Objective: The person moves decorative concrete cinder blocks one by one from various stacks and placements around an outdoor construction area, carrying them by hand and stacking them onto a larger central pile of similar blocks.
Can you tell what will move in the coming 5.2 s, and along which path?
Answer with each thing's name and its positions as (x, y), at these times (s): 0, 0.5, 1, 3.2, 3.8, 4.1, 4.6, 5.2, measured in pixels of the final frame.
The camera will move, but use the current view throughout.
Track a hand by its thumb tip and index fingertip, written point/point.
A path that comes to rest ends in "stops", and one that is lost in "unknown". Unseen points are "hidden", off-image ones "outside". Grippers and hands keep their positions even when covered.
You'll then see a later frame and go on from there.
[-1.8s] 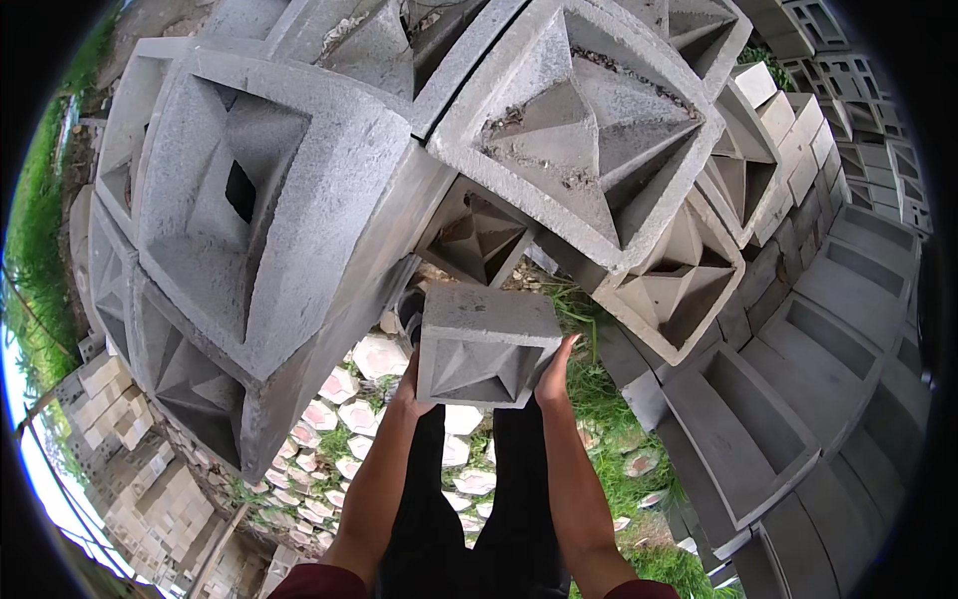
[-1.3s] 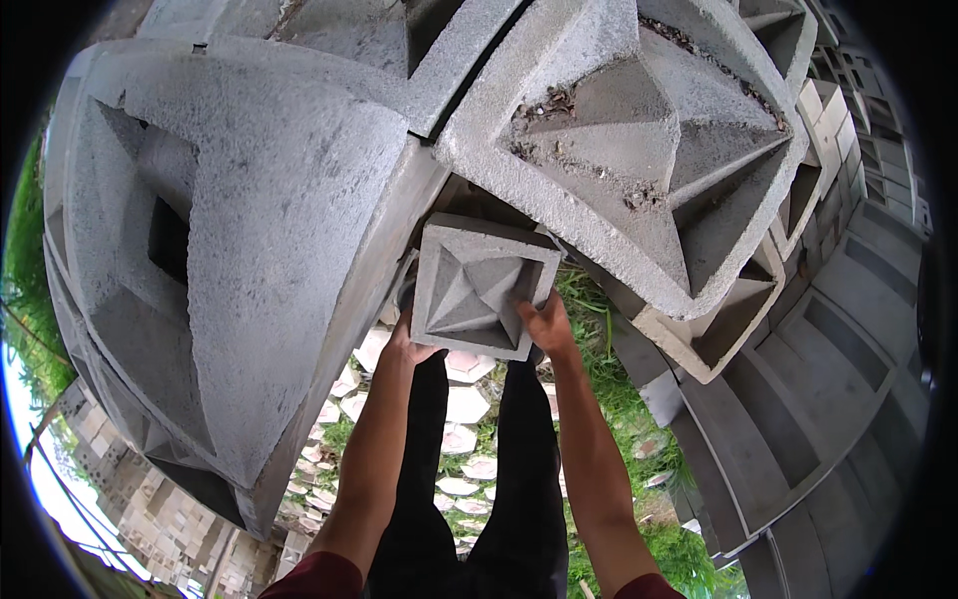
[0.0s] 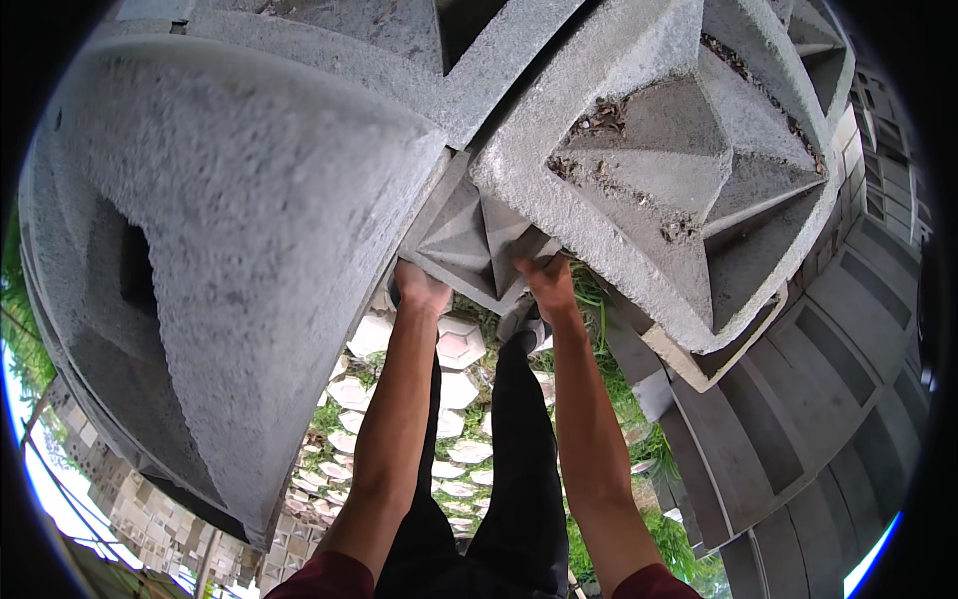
left hand: (408, 231)/(431, 213) (400, 237)/(421, 219) (401, 331)/(435, 315) outside outside/(307, 594) outside/(320, 597) outside/(322, 598) outside/(309, 596)
right hand: (520, 263)/(529, 251) (512, 266)/(519, 255) (514, 359)/(511, 349) (257, 580)/(260, 574) (271, 577)/(274, 571) (283, 583)/(285, 577) (292, 592)/(291, 589) (284, 589)/(285, 586)

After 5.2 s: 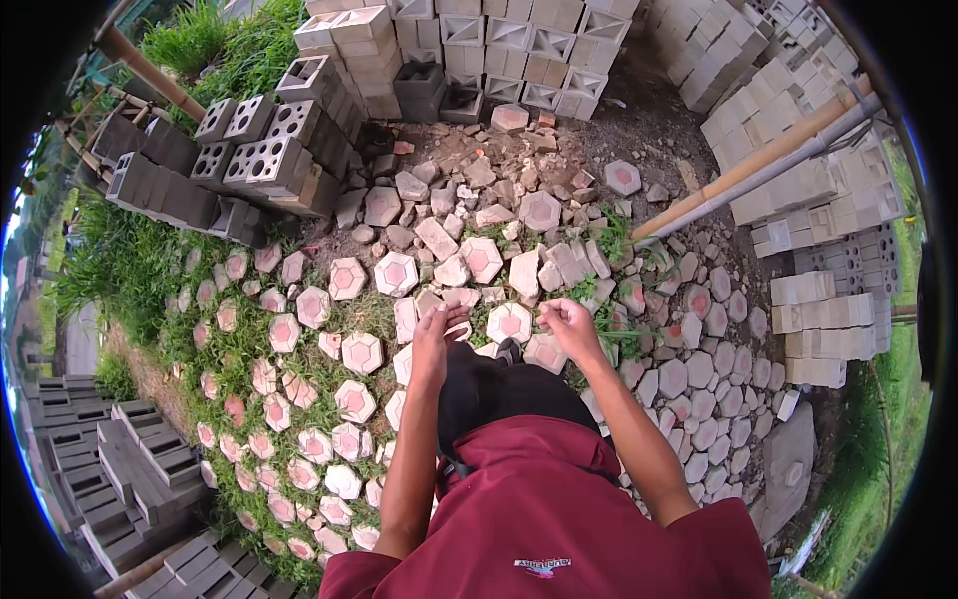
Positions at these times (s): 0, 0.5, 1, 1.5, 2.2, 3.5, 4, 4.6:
weathered star-pattern concrete block: (461, 103) (461, 103) (461, 103) (461, 103) (461, 103) (456, 89) (488, 86) (483, 92)
left hand: (443, 305)/(458, 304) (477, 228)/(489, 232) (452, 144)/(462, 151) (437, 110)/(445, 116) (440, 112)/(444, 114) (436, 120)/(443, 126) (470, 97)/(482, 103) (467, 78)/(474, 89)
right hand: (545, 306)/(543, 310) (543, 229)/(542, 235) (496, 146)/(495, 153) (488, 98)/(489, 101) (458, 111)/(459, 106) (458, 84)/(467, 92) (518, 63)/(515, 72) (529, 105)/(516, 110)

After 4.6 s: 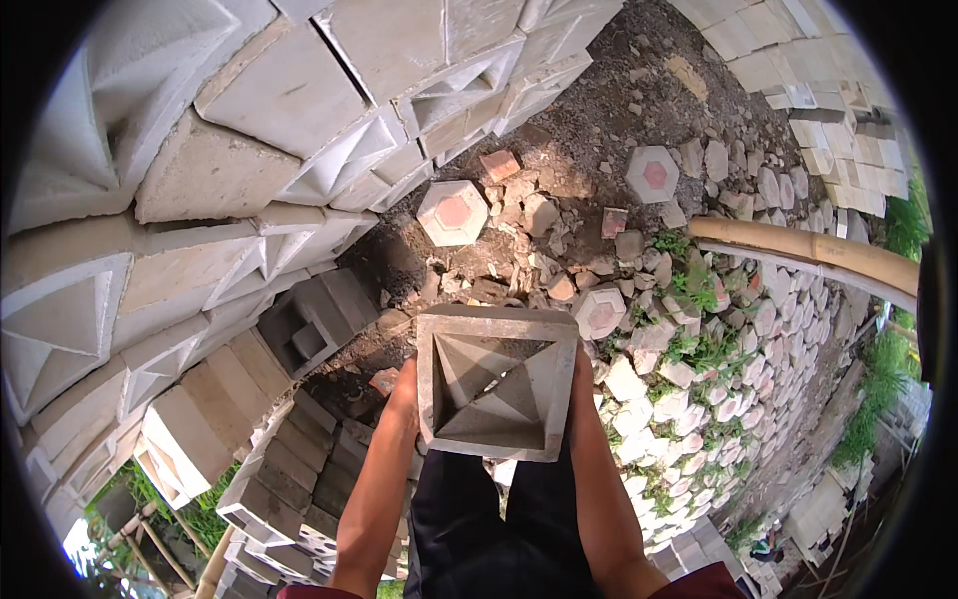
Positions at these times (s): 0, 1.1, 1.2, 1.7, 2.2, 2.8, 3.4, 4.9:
weathered star-pattern concrete block: (494, 383) (611, 480) (625, 499) (632, 567) (685, 583) (717, 592) outside outside
left hand: (415, 351)/(443, 347) (635, 430)/(626, 434) (649, 448)/(639, 449) (682, 524)/(663, 531) (726, 555)/(712, 557) (746, 579)/(733, 579) outside outside
right hand: (582, 329)/(552, 332) (648, 493)/(641, 475) (659, 516)/(653, 498) (630, 592)/(632, 578) outside/(668, 598) outside outside outside

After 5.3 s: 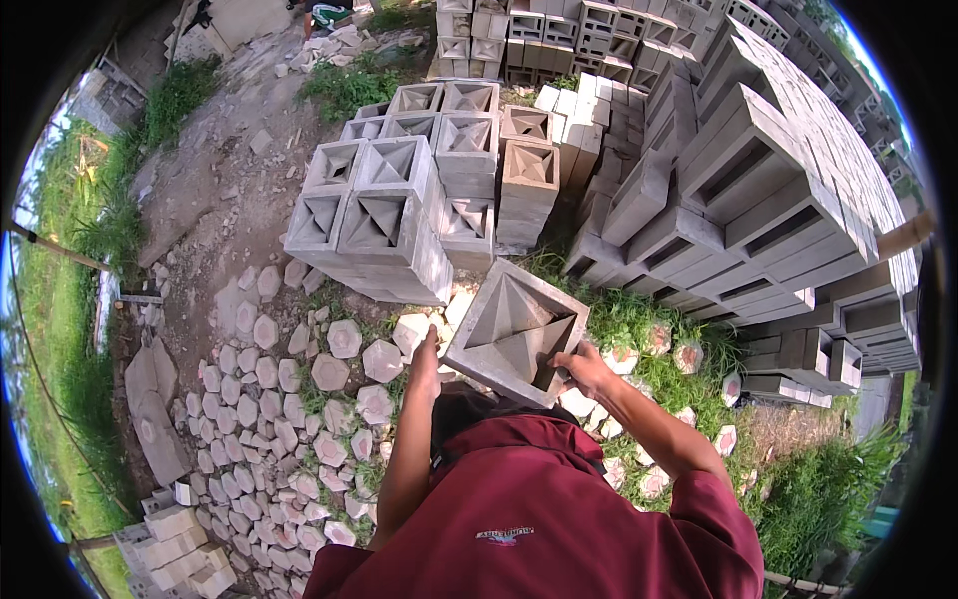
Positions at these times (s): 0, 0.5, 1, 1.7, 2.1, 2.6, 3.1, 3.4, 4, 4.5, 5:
weathered star-pattern concrete block: (516, 334) (513, 286) (500, 239) (481, 238) (473, 225) (470, 218) (475, 224) (474, 223) (473, 222) (462, 212) (462, 212)
left hand: (433, 324)/(447, 331) (453, 309)/(472, 298) (453, 267)/(477, 267) (445, 262)/(459, 259) (442, 249)/(451, 245) (442, 244)/(449, 242) (444, 253)/(455, 251) unknown
right hand: (553, 360)/(554, 349) (545, 300)/(545, 283) (529, 250)/(531, 239) (504, 250)/(509, 237) (494, 234)/(500, 218) (489, 224)/(494, 211) (491, 231)/(498, 229) (492, 233)/(497, 228) (492, 234)/(498, 229) (491, 201)/(494, 205) (482, 174)/(488, 180)

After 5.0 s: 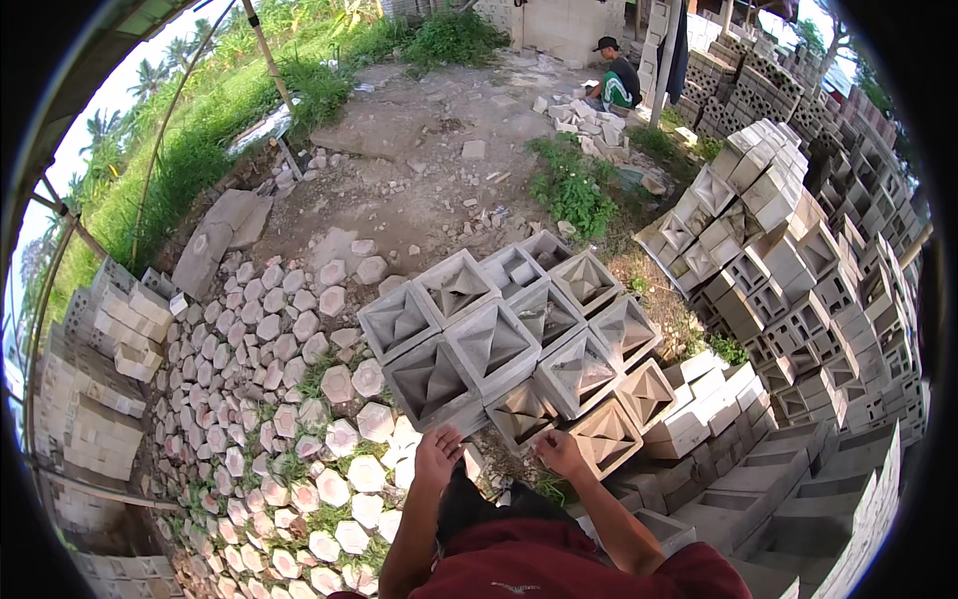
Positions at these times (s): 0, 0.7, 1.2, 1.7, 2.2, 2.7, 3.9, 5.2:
left hand: (434, 431)/(449, 427) (364, 559)/(372, 546) outside/(302, 593) (281, 595)/(281, 586) (222, 565)/(225, 559) (204, 585)/(206, 580) outside outside
right hand: (537, 439)/(539, 445) (406, 491)/(415, 490) (309, 541)/(315, 540) (257, 536)/(262, 532) (222, 521)/(226, 517) (200, 538)/(202, 535) (144, 570)/(147, 569) outside

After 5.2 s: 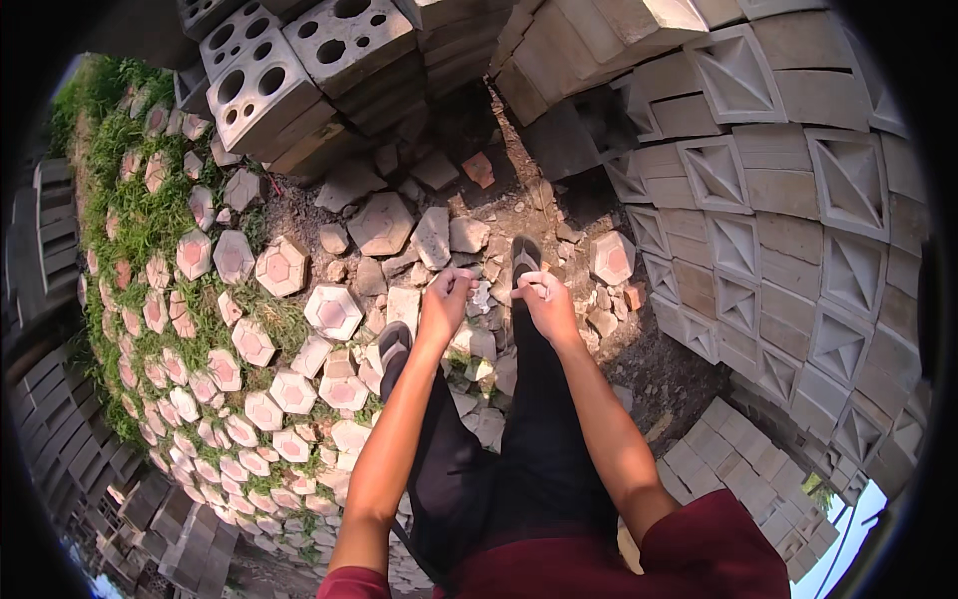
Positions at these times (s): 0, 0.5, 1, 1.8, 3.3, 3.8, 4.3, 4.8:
dark gray bowtie-pattern concrete block: (596, 126) (597, 130) (589, 131) (553, 243) (231, 550) (162, 552) (160, 541) (151, 571)
left hand: (469, 276)/(477, 277) (544, 170)/(548, 174) (523, 197)/(527, 203) (497, 229)/(513, 236) (249, 588)/(236, 573) (206, 598)/(196, 581) (196, 571)/(184, 557) outside/(176, 596)
right hand: (525, 289)/(528, 281) (566, 157)/(587, 142) (576, 155)/(587, 149) (579, 232)/(602, 226) (156, 538)/(183, 529) (108, 538)/(127, 532) (120, 532)/(136, 530) (127, 549)/(136, 552)

